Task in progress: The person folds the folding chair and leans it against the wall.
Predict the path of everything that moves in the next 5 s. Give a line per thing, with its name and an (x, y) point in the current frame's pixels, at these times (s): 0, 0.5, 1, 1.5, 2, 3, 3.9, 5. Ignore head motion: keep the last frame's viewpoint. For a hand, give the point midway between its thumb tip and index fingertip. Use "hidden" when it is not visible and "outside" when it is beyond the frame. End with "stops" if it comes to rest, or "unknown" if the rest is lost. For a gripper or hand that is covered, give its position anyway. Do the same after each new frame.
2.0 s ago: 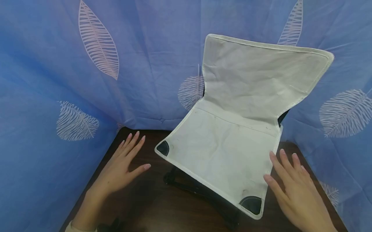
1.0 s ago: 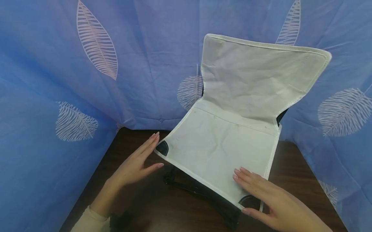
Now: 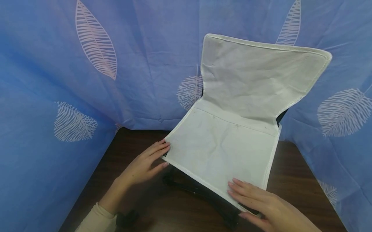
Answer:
white canvas folding chair: (232, 128) (232, 127) (229, 128) (224, 128) (218, 126) (207, 125) stops
left hand: (172, 156) (172, 155) (170, 158) (167, 163) (163, 167) (159, 178) stops
right hand: (239, 204) (241, 209) (242, 209) (245, 208) (248, 204) (253, 196) (257, 190) (258, 191)

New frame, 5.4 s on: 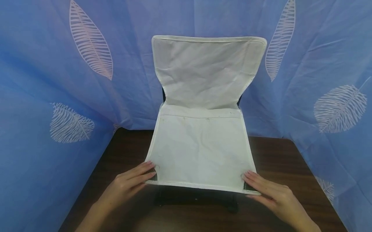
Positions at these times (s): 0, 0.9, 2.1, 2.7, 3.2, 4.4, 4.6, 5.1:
left hand: (155, 179) (154, 180) (156, 175) (159, 173) (160, 170) (174, 156) (177, 155) (186, 153)
right hand: (253, 189) (253, 190) (252, 188) (251, 188) (249, 186) (240, 170) (239, 169) (233, 163)

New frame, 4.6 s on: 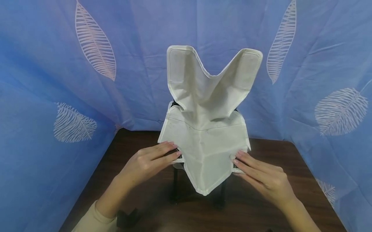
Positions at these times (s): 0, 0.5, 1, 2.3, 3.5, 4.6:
left hand: (180, 156) (188, 153) (201, 149) (209, 148) (207, 152) (170, 147)
right hand: (241, 169) (235, 163) (226, 157) (217, 153) (217, 154) (248, 150)

